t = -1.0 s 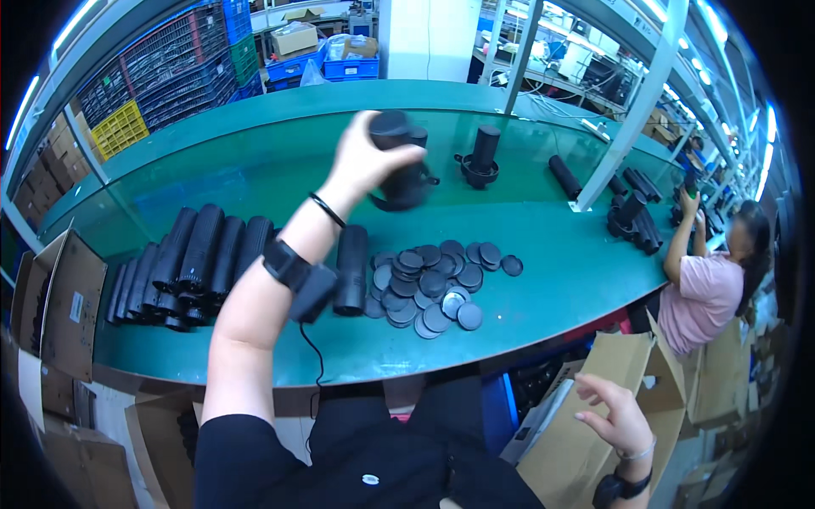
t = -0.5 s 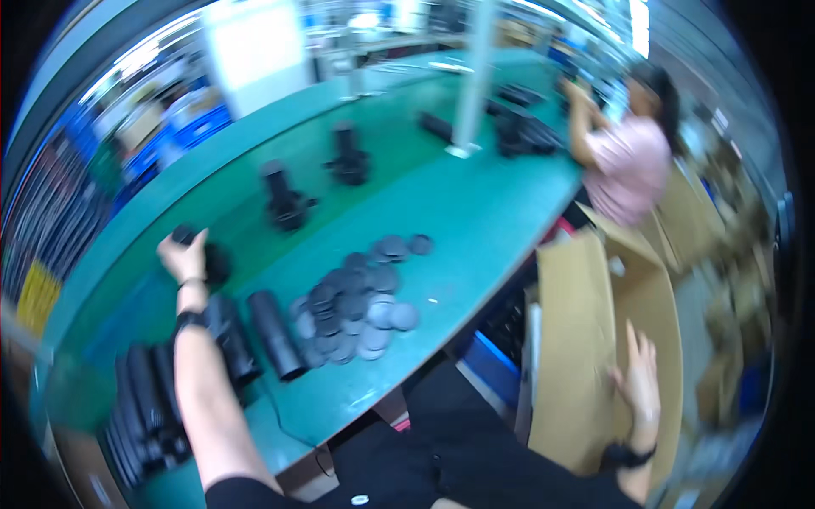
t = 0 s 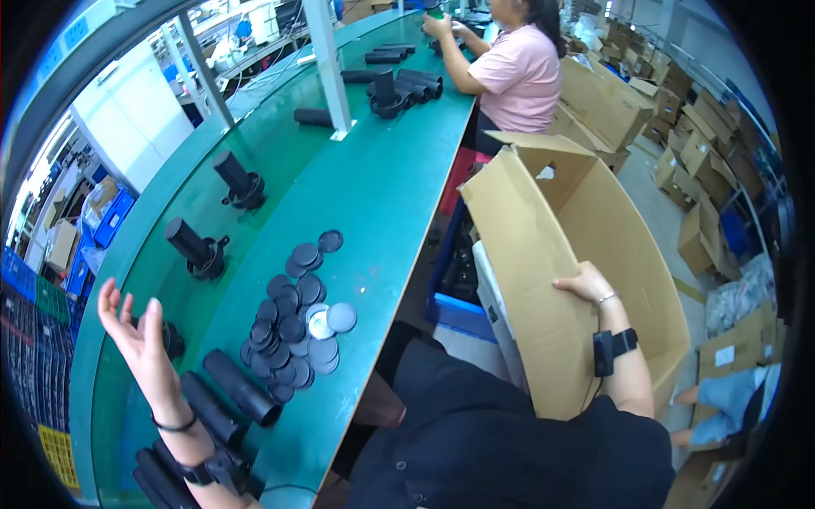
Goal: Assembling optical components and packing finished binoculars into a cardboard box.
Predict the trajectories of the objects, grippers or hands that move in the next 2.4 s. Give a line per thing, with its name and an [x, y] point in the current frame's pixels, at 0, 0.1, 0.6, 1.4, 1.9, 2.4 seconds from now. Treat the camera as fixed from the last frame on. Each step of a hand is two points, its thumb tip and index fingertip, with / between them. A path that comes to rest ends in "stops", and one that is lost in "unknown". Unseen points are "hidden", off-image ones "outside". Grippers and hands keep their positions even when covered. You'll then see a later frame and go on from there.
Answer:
large empty open cardboard box: [573, 270] [567, 264] [563, 221] [621, 190] [615, 275] [589, 387]
left hand: [150, 302]/[112, 279] [170, 317]/[136, 284] [216, 278]/[207, 250] [372, 136]/[374, 134] [429, 168]/[430, 167] [514, 184]/[518, 183]
right hand: [554, 284]/[562, 261] [545, 286]/[549, 276] [548, 290]/[551, 286] [620, 273]/[627, 265] [585, 346]/[603, 348] [562, 433]/[574, 445]

